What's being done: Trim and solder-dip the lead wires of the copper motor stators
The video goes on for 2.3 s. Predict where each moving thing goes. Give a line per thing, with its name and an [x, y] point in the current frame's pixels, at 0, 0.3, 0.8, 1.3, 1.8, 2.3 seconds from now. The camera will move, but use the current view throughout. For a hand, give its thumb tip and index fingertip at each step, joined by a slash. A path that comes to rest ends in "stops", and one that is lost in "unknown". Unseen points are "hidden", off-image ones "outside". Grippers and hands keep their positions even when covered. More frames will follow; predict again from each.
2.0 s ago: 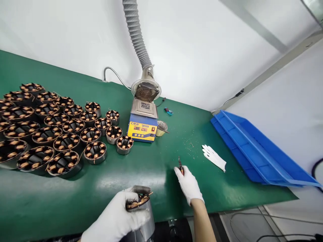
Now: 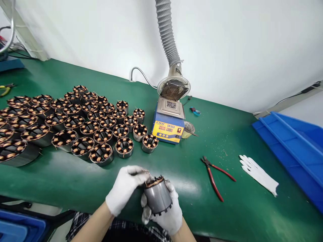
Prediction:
copper-wound motor stator: [157, 195] [158, 197] [148, 196] stops
left hand: [154, 179]/[152, 173] [143, 171]/[146, 164] [153, 172]/[154, 168] [144, 168]/[142, 175] [150, 177]/[150, 177] [150, 169]/[151, 170]

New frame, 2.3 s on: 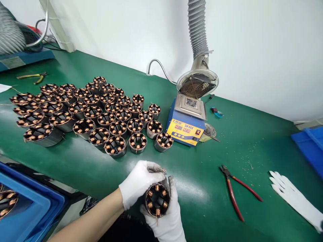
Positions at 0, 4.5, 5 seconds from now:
copper-wound motor stator: [157, 199] [223, 86] [220, 113]
right hand: [144, 204]/[171, 177] [227, 71]/[224, 78] [203, 118]/[226, 102]

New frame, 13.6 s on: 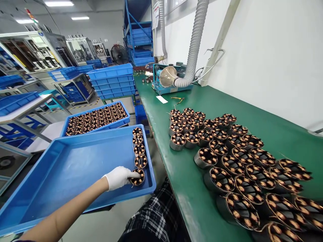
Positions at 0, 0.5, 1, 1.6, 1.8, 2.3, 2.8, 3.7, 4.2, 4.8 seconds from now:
copper-wound motor stator: [238, 211] [238, 211] outside outside outside outside outside hidden hidden hidden
left hand: [132, 182]/[138, 179] [150, 180]/[158, 177] outside outside outside outside outside unknown

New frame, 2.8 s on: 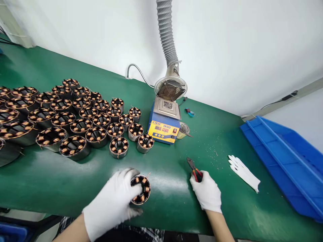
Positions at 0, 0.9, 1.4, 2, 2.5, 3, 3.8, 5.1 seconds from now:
red-handled cutting pliers: [195, 171] [159, 202] [168, 204] [196, 173] stops
copper-wound motor stator: [139, 190] [115, 228] [127, 228] [142, 216] [138, 191] [144, 185] [141, 189] [134, 192]
left hand: [136, 206]/[143, 186] outside/[128, 203] [127, 224]/[145, 203] [146, 213]/[151, 187] [136, 172]/[139, 176] [140, 205]/[140, 168] [124, 165]/[128, 159] [137, 173]/[136, 174]
right hand: [193, 173]/[197, 172] [154, 205]/[149, 209] [161, 204]/[161, 203] [164, 185]/[152, 178] [146, 186]/[134, 177] [153, 174]/[137, 176] [127, 199]/[144, 171] [122, 203]/[146, 171]

